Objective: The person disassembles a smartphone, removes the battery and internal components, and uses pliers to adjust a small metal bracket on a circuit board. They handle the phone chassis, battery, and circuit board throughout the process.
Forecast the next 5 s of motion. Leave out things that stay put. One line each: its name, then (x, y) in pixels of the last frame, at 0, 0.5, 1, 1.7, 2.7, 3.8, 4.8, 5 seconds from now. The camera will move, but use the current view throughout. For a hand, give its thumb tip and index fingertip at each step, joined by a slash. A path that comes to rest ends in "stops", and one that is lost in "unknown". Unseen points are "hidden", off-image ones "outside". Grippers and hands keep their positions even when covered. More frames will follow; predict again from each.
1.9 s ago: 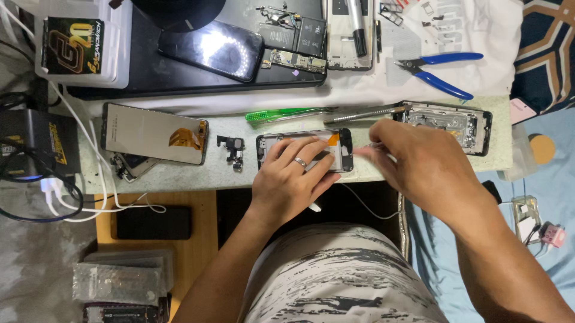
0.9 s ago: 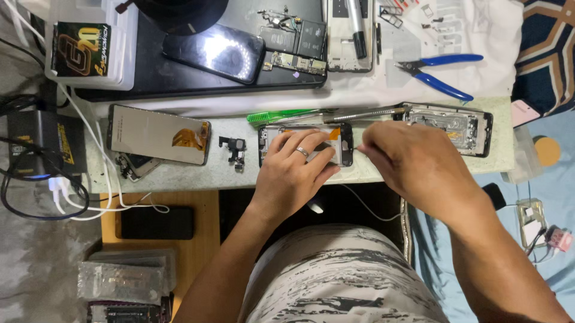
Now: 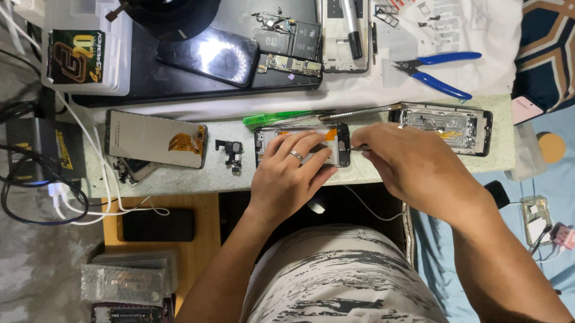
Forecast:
silver screwdriver with red cap: (373, 148) (379, 142) (385, 145) (381, 161) hidden hidden (372, 162) (372, 163)
left hand: (333, 170)/(326, 155) (341, 160)/(339, 144) (343, 152)/(343, 148) (340, 147)/(338, 143) (414, 56)/(409, 57) (334, 170)/(331, 149) stops
right hand: (362, 153)/(358, 139) (362, 157)/(367, 132) (368, 153)/(376, 137) (367, 169)/(368, 156) (358, 175)/(370, 160) (364, 166)/(378, 162) (361, 170)/(367, 153) (363, 173)/(370, 152)

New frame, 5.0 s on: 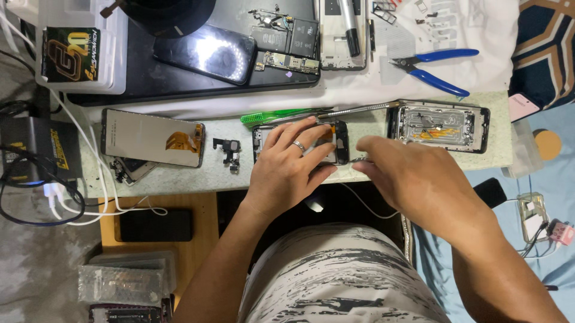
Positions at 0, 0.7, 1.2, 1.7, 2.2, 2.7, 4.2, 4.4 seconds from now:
silver screwdriver with red cap: (370, 160) (379, 161) hidden hidden hidden hidden hidden (356, 162)
left hand: (334, 168)/(329, 148) (331, 156)/(328, 153) (331, 155)/(326, 152) (330, 155)/(326, 150) (329, 155)/(326, 151) (330, 143)/(335, 136) (328, 169)/(326, 162) (328, 169)/(326, 161)
right hand: (362, 170)/(368, 149) (368, 168)/(374, 158) (360, 171)/(359, 160) (353, 163)/(367, 152) (361, 171)/(340, 158) (358, 180)/(344, 160) (361, 174)/(346, 155) (362, 171)/(361, 160)

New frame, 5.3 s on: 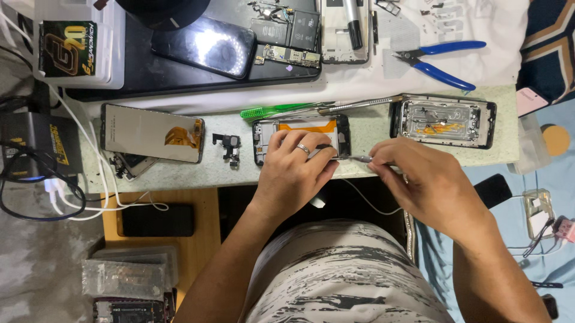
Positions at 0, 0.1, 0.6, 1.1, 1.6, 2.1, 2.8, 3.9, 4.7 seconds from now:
phone chassis with orange flex cable: (302, 139) (302, 139) (303, 140) (309, 144) (309, 144) (309, 144) (309, 144) (305, 144) (304, 152)
silver screwdriver with red cap: (379, 161) (388, 161) (392, 162) (393, 156) (387, 150) (378, 147) (378, 137) stops
curved metal tweezers: (300, 112) (300, 112) (300, 112) (300, 112) (300, 112) (300, 112) (300, 112) (300, 112) (321, 112)
left hand: (334, 164)/(331, 155) (333, 164)/(331, 155) (338, 156)/(340, 148) (361, 134)/(355, 132) (414, 19)/(433, 11) (356, 174)/(361, 168) (301, 146)/(299, 146) (325, 172)/(314, 132) (325, 177)/(315, 139)
right hand: (375, 167)/(381, 160) (388, 166)/(390, 160) (397, 166)/(403, 159) (391, 158)/(399, 154) (385, 157)/(394, 151) (376, 155)/(382, 149) (376, 150)/(378, 140) (383, 116)/(389, 108) (352, 119)/(351, 107)

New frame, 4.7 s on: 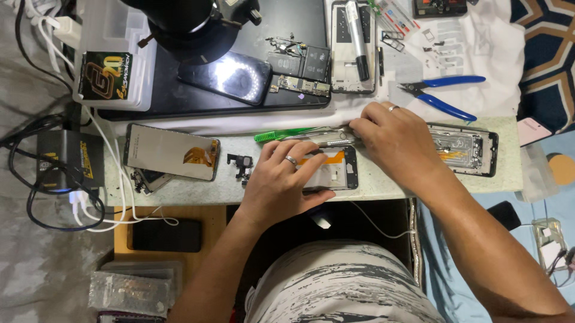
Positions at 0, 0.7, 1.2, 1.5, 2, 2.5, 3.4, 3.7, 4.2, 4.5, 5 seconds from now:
phone chassis with orange flex cable: (311, 169) (311, 169) (314, 174) (316, 177) (319, 177) stops
curved metal tweezers: (328, 132) (377, 124) (375, 182) (373, 201) (370, 203) (370, 205) (360, 198) (361, 197) (358, 193) (356, 187) (354, 185)
left hand: (331, 193)/(322, 157) (331, 194)/(321, 159) (331, 196)/(326, 157) (335, 198)/(322, 150) (337, 199)/(322, 151) (337, 201)/(323, 153) (342, 199)/(324, 154) (343, 200)/(324, 154) (343, 203)/(324, 155) (342, 199)/(325, 154) (339, 196)/(328, 154)
right hand: (358, 139)/(357, 128) (355, 125)/(360, 108) (376, 189)/(377, 181) (373, 205)/(374, 202) (371, 209)/(374, 209) (365, 212)/(373, 203) (357, 190)/(359, 194) (358, 186)/(359, 191) (354, 182)/(356, 190) (348, 186)/(358, 183) (345, 187)/(358, 187)

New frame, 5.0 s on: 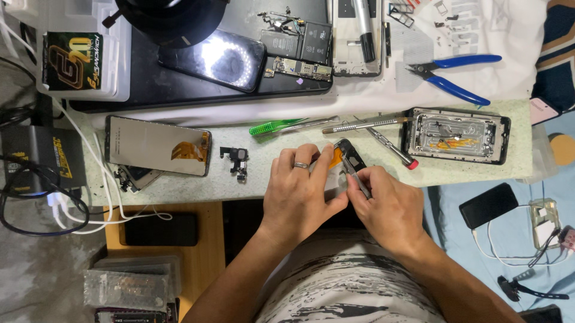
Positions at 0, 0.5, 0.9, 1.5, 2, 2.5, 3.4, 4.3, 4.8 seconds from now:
phone chassis with orange flex cable: (323, 173) (324, 173) (319, 166) (320, 166) (310, 165) stops
curved metal tweezers: (358, 179) (359, 179) (374, 164) (386, 155) (382, 161) (378, 153) (372, 163) (374, 166) (384, 158)
black plastic speaker cover: (352, 156) (353, 157) (354, 153) (368, 155) stops
left hand: (341, 191)/(330, 146) (342, 191)/(329, 144) (343, 192)/(331, 142) (338, 193)/(326, 141) (334, 183)/(326, 152) (334, 167)/(326, 157) (331, 158)/(325, 157) (337, 159)/(328, 152) (337, 161)/(330, 152)
right hand: (347, 179)/(361, 179) (350, 180)/(363, 180) (371, 165)/(372, 163) (364, 165)/(371, 150) (377, 163)/(384, 158) (360, 161)/(360, 147) (374, 174)/(371, 158) (376, 175)/(377, 160) (378, 161)/(385, 149)

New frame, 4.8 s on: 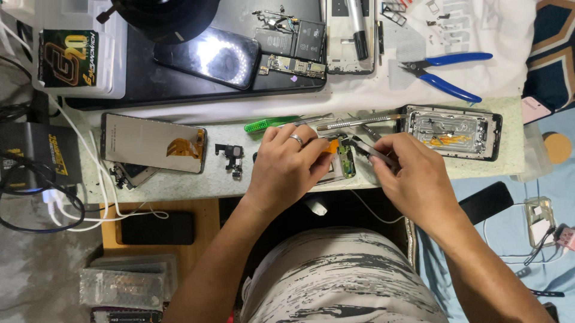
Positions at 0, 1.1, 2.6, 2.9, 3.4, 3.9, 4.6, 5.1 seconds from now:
curved metal tweezers: (377, 154) (382, 137) (370, 154) (364, 150) (371, 146) (372, 139) (377, 137) (417, 73)
small green circuit board: (347, 159) (347, 159) (344, 160) (344, 162) (341, 162) (338, 159) (339, 162) (373, 102)
left hand: (331, 157)/(324, 148) (332, 159)/(332, 148) (332, 158)/(330, 146) (333, 157)/(331, 145) (330, 152)/(327, 143) (328, 146)/(328, 139) (316, 143)/(314, 135) (316, 168)/(317, 147)
right hand: (372, 157)/(379, 145) (375, 144)/(378, 132) (355, 160)/(350, 140) (346, 150)/(350, 139) (346, 150)/(345, 139) (344, 150)/(342, 138) (349, 152)/(350, 140) (388, 95)/(389, 83)

